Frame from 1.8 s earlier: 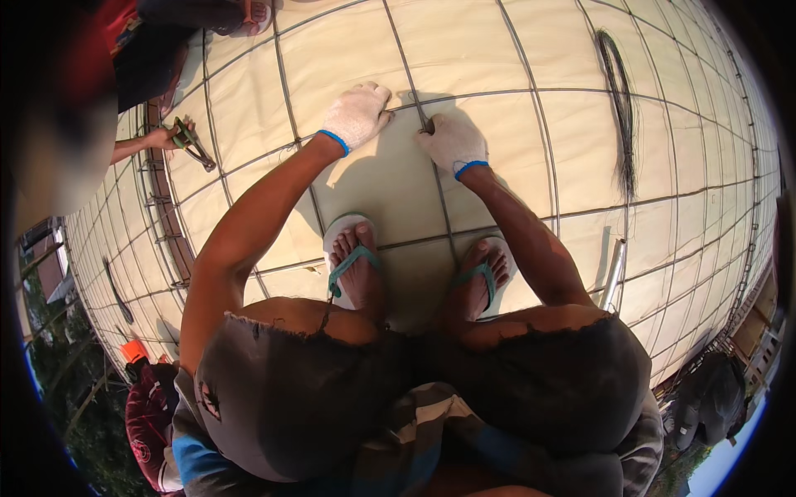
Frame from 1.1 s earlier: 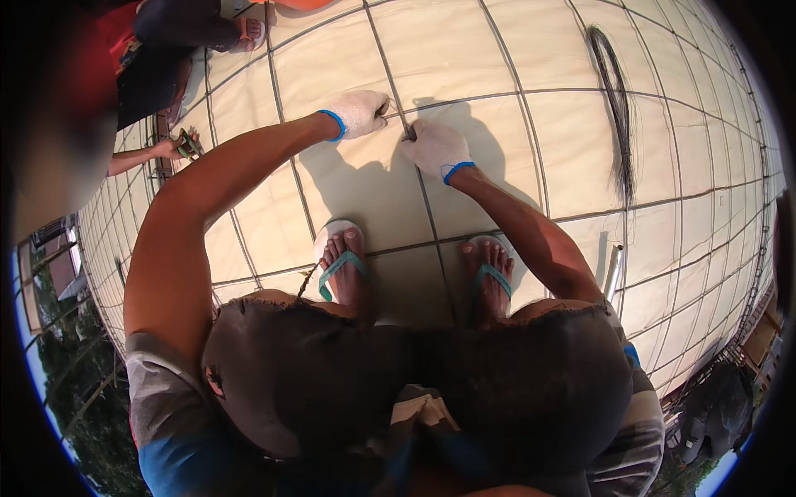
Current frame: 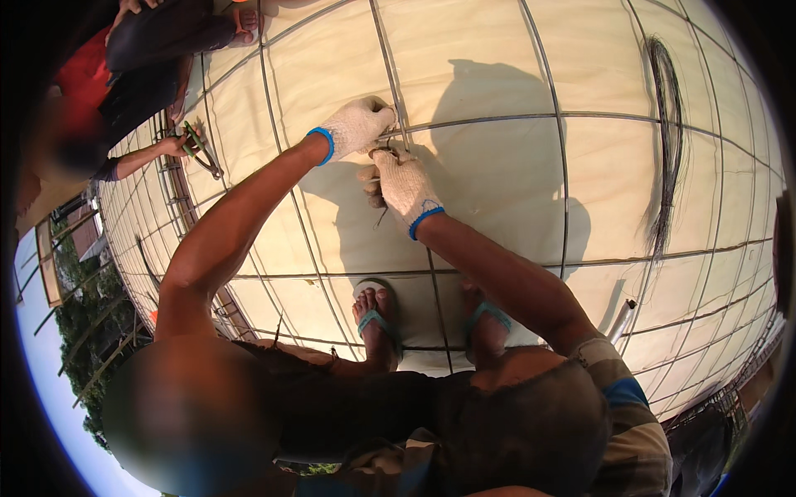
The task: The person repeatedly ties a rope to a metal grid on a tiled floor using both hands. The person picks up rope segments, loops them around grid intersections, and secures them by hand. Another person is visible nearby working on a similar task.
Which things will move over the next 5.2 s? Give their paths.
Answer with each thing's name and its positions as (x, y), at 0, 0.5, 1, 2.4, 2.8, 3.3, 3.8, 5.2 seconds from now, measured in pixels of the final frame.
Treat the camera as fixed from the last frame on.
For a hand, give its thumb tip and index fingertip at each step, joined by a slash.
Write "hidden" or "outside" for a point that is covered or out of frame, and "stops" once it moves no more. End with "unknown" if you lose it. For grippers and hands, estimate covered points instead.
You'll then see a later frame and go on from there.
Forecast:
thin piece of tie wire: (387, 144) (402, 134) (403, 143) (409, 135) (411, 129) (417, 129) (412, 126) (407, 127)
left hand: (392, 116)/(386, 119) (404, 124)/(401, 134) (399, 117)/(402, 120) (402, 120)/(405, 126) (395, 143)/(412, 126) (416, 116)/(425, 109) (402, 126)/(395, 125) (345, 212)/(347, 205)
right hand: (378, 150)/(367, 157) (390, 171)/(385, 177) (410, 179)/(422, 180) (427, 168)/(426, 159) (404, 124)/(425, 130) (404, 153)/(417, 153) (428, 133)/(434, 130) (663, 49)/(670, 45)

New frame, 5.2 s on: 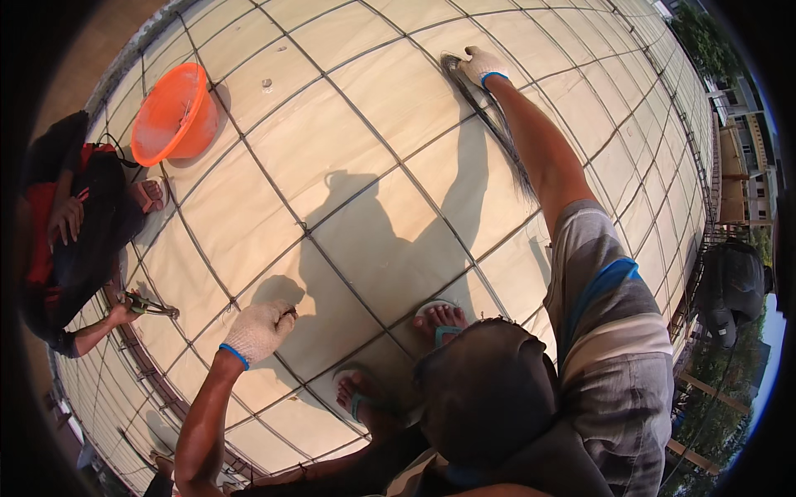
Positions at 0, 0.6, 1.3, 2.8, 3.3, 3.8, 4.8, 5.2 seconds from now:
thin piece of tie wire: hidden hidden (596, 238) (521, 161) (572, 172) (558, 219) (461, 34) (418, 137)
left hand: (290, 315)/(290, 313) (294, 149)/(332, 183) (544, 207)/(558, 221) (304, 93)/(328, 73) outside (512, 10)/(499, 45) (206, 3)/outside unknown
right hand: (459, 58)/(465, 50) outside (644, 302)/(648, 242) (611, 128)/(583, 119) (605, 116)/(576, 105) (550, 178)/(508, 179) (603, 88)/(505, 40) unknown

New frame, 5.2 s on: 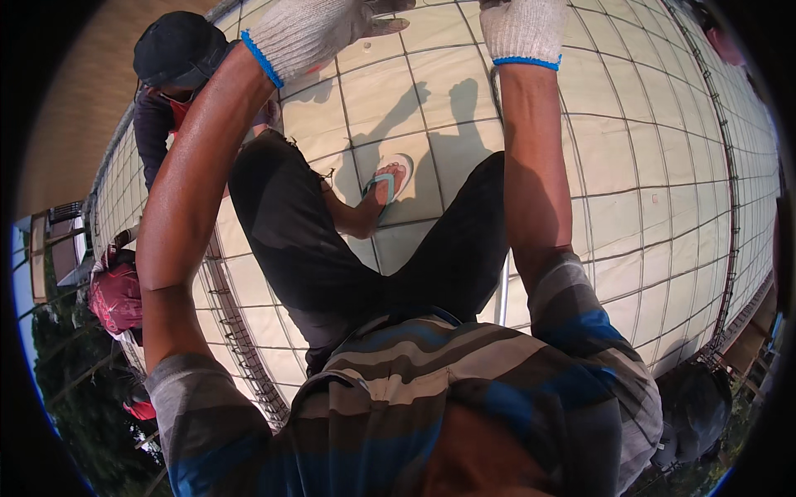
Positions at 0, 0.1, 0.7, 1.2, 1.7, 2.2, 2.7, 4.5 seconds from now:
thin piece of tie wire: (413, 112) (415, 123) (420, 157) (422, 155) (421, 147) (421, 149) (428, 141) (425, 142)
left hand: outside outside/(376, 13) (407, 153)/(403, 144) (414, 143)/(408, 148) (420, 136)/(418, 146) (417, 136)/(419, 138) (425, 128)/(427, 135) (421, 142)/(428, 129)
right hand: outside outside (426, 157)/(433, 162) (427, 151)/(432, 158) (413, 148)/(417, 155) (418, 151)/(424, 156) (424, 154)/(431, 157) (423, 147)/(428, 155)

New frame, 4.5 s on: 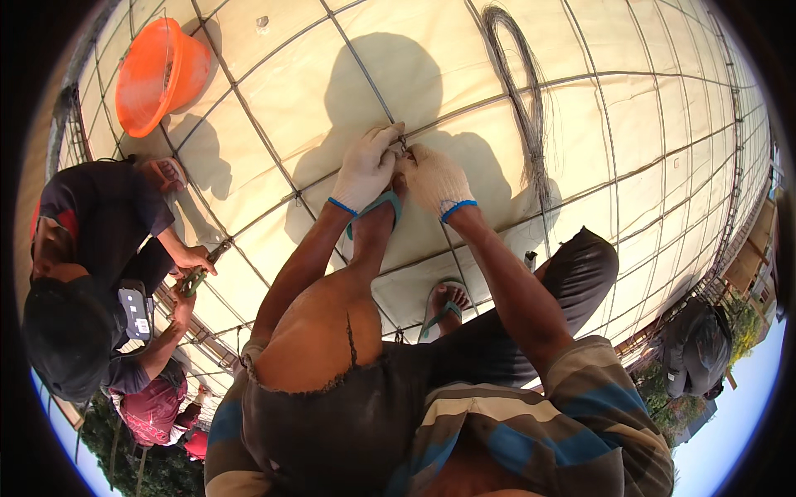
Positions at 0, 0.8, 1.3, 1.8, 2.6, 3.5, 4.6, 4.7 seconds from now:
looped bundle of dark tie wire: (524, 102) (524, 102) (524, 102) (524, 102) (648, 60) hidden hidden hidden
thin piece of tie wire: (402, 142) (400, 133) (398, 142) (393, 134) (429, 118) hidden hidden hidden
left hand: (399, 151)/(404, 128) (406, 119)/(396, 115) (396, 122)/(394, 118) (390, 129)/(385, 143) (330, 146)/(340, 150) unknown
right hand: (404, 158)/(412, 161) (399, 146)/(410, 150) (389, 161)/(394, 154) (391, 158)/(395, 153) (614, 94)/(615, 94) unknown

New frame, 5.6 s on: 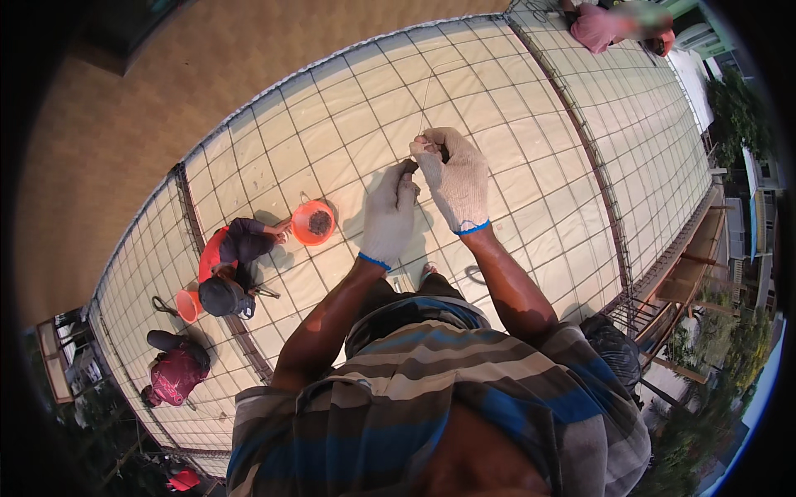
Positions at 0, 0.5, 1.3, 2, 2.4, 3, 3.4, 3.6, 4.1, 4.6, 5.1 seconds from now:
thin piece of tie wire: (420, 130) (453, 136) (385, 206) (400, 224) (393, 226) (378, 270) (366, 273) (375, 267) (395, 311) (387, 234) (382, 235)
left hand: (408, 177)/(410, 170) (425, 182)/(429, 174) (375, 163)/(390, 158) (364, 170)/(375, 165) (360, 188)/(372, 188) (371, 258)/(374, 272) (358, 260)/(365, 266) (365, 255)/(378, 253) (376, 298)/(388, 312) (372, 232)/(370, 227) (373, 223)/(372, 226)
right hand: (419, 146)/(429, 140) (511, 87)/(504, 86) (404, 243)/(415, 224) (444, 250)/(436, 248) (446, 237)/(440, 229) (415, 238)/(414, 207) (372, 281)/(376, 266) (376, 265)/(380, 278) (400, 320)/(401, 332) (394, 243)/(394, 243) (384, 240)/(384, 248)

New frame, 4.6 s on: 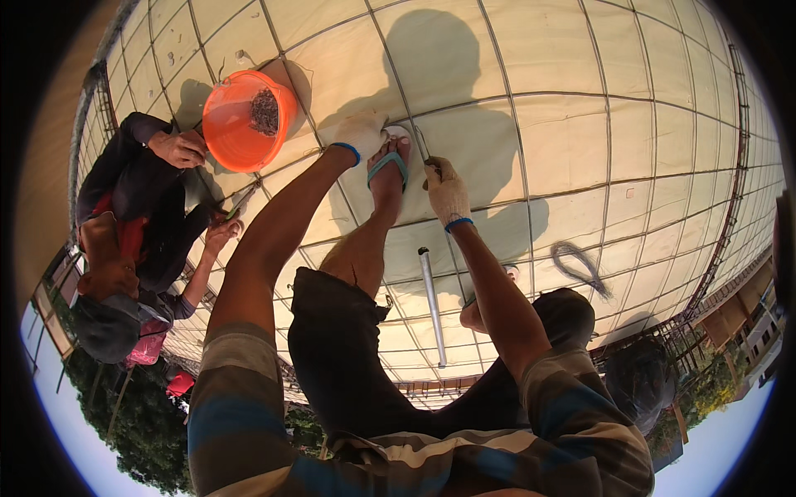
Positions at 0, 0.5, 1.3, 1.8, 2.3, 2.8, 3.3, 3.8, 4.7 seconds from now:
thin piece of tie wire: (420, 143) (408, 136) (405, 118) (397, 116) (416, 113) (408, 113) (408, 109) (403, 111) (400, 124)
left hand: (385, 132)/(383, 119) (392, 111)/(389, 114) (402, 105)/(402, 101) (394, 102)/(397, 103) (414, 101)/(409, 107) (400, 111)/(399, 106) (402, 117)/(407, 108) (401, 115)/(401, 110) (400, 104)/(393, 103)
right hand: (432, 168)/(432, 164) (410, 150)/(409, 164) (403, 133)/(409, 134) (405, 122)/(414, 119) (431, 124)/(432, 117) (417, 126)/(421, 121) (405, 114)/(417, 104) (411, 113)/(412, 104) (397, 140)/(405, 137)

